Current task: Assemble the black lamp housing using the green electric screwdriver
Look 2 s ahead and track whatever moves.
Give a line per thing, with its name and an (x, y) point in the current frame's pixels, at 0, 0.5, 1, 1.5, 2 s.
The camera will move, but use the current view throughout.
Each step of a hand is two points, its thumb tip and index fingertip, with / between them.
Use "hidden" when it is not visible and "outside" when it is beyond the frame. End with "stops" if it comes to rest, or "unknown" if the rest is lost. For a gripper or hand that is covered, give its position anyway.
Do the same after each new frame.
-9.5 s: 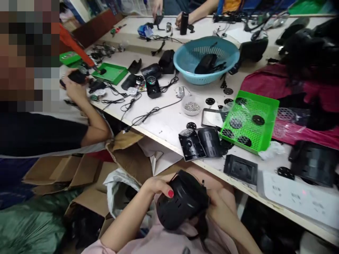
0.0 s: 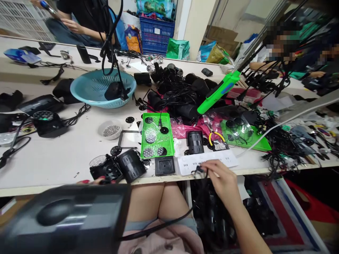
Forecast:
black lamp housing with power cord: hidden (139, 209) (140, 214) (141, 218) (143, 219)
right hand: (203, 170)/(196, 168) (190, 163)/(183, 164) (187, 168)/(187, 159) (187, 168)/(186, 158) (188, 169)/(186, 162)

